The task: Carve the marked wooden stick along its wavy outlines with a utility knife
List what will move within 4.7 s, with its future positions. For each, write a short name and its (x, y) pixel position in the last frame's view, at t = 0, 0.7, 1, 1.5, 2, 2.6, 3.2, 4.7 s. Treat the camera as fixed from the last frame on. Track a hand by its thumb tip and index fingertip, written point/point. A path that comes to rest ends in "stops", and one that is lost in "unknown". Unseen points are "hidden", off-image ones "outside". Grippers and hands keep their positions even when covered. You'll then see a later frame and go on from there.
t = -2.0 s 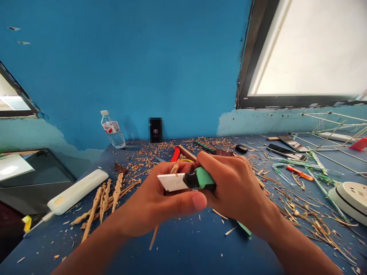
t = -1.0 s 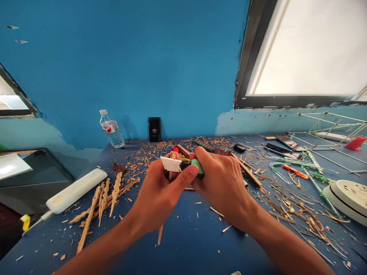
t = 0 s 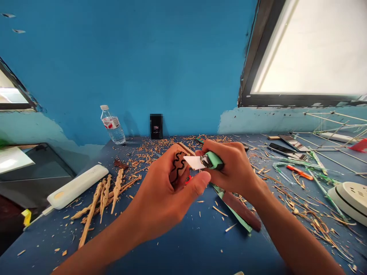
green and black utility knife: (209, 160) (200, 162) (218, 148) (203, 173) (198, 159) (197, 171) (196, 164) (198, 172)
left hand: (211, 179)/(193, 173) (200, 166)/(185, 180) (211, 179)/(180, 185) (217, 194)/(188, 189) (212, 173)/(182, 187) (216, 185)/(190, 186) (211, 171)/(185, 180) (206, 175)/(181, 187)
right hand: (207, 167)/(208, 163) (202, 164)/(203, 161) (211, 152)/(216, 156) (197, 176)/(203, 175) (199, 164)/(203, 163) (196, 174)/(203, 175) (196, 168)/(200, 167) (196, 172)/(198, 172)

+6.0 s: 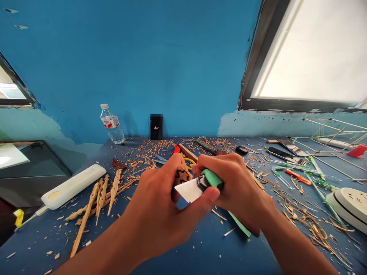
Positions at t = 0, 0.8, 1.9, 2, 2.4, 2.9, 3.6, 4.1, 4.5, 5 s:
green and black utility knife: (205, 181) (199, 167) (203, 181) (200, 184) (196, 178) (198, 182) (249, 126) (215, 164) (205, 181) (199, 178)
wooden stick marked with wavy black lines: (180, 177) (178, 177) (180, 176) (182, 176) (181, 169) (180, 172) (170, 173) (177, 164) (178, 175) (176, 173)
left hand: (211, 186)/(185, 191) (201, 172)/(184, 183) (211, 192)/(189, 198) (217, 195)/(188, 198) (211, 186)/(187, 195) (216, 203)/(188, 199) (193, 173)/(169, 190) (185, 165)/(183, 182) (213, 199)/(193, 194) (205, 182)/(185, 194)
right hand: (203, 183)/(204, 183) (196, 171)/(199, 170) (201, 182)/(205, 180) (195, 183)/(207, 183) (193, 177)/(208, 182) (193, 179)/(210, 184) (230, 124)/(241, 140) (204, 172)/(214, 173) (200, 184)/(198, 182) (193, 182)/(195, 179)

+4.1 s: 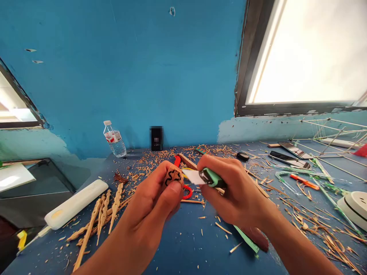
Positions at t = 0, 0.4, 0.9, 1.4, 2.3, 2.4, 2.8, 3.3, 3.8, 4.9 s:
green and black utility knife: (209, 177) (202, 194) (196, 191) (192, 185) (192, 187) (192, 189) (192, 186) (208, 170) (217, 174) (211, 165)
wooden stick marked with wavy black lines: (172, 180) (174, 190) (172, 188) (172, 176) (173, 181) (174, 181) (175, 177) (171, 187) (172, 192) (166, 191)
left hand: (179, 181)/(179, 197) (208, 214)/(188, 210) (200, 197)/(181, 209) (199, 189)/(181, 193) (201, 186)/(189, 201) (201, 189)/(186, 203) (199, 184)/(190, 201) (186, 182)/(180, 199) (172, 172)/(184, 196) (169, 198)/(172, 199)
right hand: (200, 185)/(209, 187) (198, 198)/(195, 195) (191, 195)/(193, 192) (189, 190)/(193, 188) (188, 186)/(197, 189) (190, 191)/(198, 191) (190, 187)/(194, 189) (191, 169)/(197, 181) (191, 175)/(191, 181) (198, 172)/(205, 168)

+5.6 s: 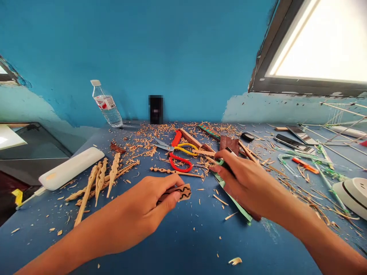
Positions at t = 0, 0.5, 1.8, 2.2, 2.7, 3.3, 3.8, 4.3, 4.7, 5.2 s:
green and black utility knife: (222, 163) (211, 149) (216, 143) (210, 153) (195, 135) (236, 138) (211, 144) (195, 134) (222, 129) (203, 148)
wooden stick marked with wavy black lines: (177, 192) (147, 137) (173, 134) (185, 135) (179, 134) (190, 142) (181, 152) (176, 137) (177, 141) (180, 129)
left hand: (181, 192)/(184, 195) (150, 135)/(156, 141) (175, 145)/(187, 150) (209, 156)/(211, 160) (194, 128)/(187, 147) (210, 136)/(202, 145) (213, 139)/(193, 148) (196, 126)/(184, 140) (211, 143)/(190, 146) (206, 135)/(192, 154)
right hand: (217, 166)/(213, 162) (207, 152)/(205, 152) (215, 147)/(220, 146) (211, 149)/(216, 151) (208, 133)/(206, 135) (227, 141)/(229, 140) (203, 143)/(219, 149) (204, 134)/(203, 133) (215, 130)/(223, 132) (204, 147)/(212, 151)

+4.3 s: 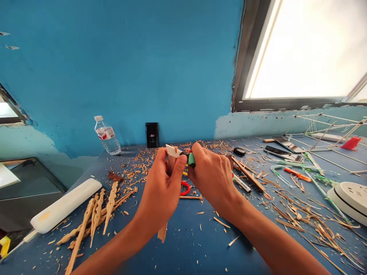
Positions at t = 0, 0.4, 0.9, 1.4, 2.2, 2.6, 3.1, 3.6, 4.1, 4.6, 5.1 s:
green and black utility knife: (189, 159) (210, 153) (194, 173) (188, 165) (208, 153) (202, 176) (193, 159) (195, 178) (192, 170) (205, 164) (201, 173)
wooden stick marked with wavy black lines: (171, 165) (171, 170) (172, 161) (171, 167) (178, 171) (172, 166) (171, 171) (173, 167) (169, 176) (171, 167) (173, 167)
left hand: (186, 155)/(178, 166) (199, 169)/(183, 172) (191, 166)/(184, 181) (183, 157)/(175, 182) (183, 166)/(188, 176) (198, 183)/(183, 183) (194, 162)/(172, 184) (211, 184)/(192, 186) (199, 165)/(186, 186) (185, 166)/(184, 184) (208, 189)/(183, 187)
right hand: (196, 158)/(195, 157) (204, 154)/(211, 155) (195, 172)/(201, 175) (196, 164)/(195, 168) (202, 155)/(213, 161) (204, 176)/(209, 180) (199, 161)/(199, 163) (199, 178)/(208, 180) (191, 168)/(198, 173) (204, 166)/(206, 166) (200, 175)/(205, 175)

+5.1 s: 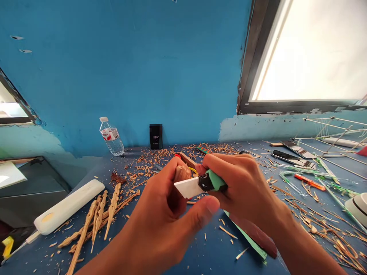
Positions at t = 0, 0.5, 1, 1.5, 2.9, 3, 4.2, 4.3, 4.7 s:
green and black utility knife: (209, 181) (199, 172) (225, 159) (219, 177) (200, 178) (200, 174) (199, 178) (196, 169) (220, 157)
wooden stick marked with wavy black lines: (181, 175) (178, 182) (175, 191) (179, 184) (176, 188) (175, 184) (174, 189) (175, 178) (173, 185)
left hand: (219, 201)/(191, 197) (200, 172)/(183, 194) (210, 216)/(179, 205) (191, 185)/(188, 196) (203, 177)/(188, 196) (200, 173)/(183, 192) (204, 179)/(185, 196) (198, 167)/(180, 187) (203, 196)/(175, 198)
right hand: (208, 182)/(213, 183) (203, 169)/(206, 170) (208, 160)/(229, 170) (213, 180)/(219, 183) (197, 178)/(206, 183) (200, 174)/(206, 178) (198, 179)/(203, 181) (198, 170)/(201, 172) (202, 157)/(221, 170)

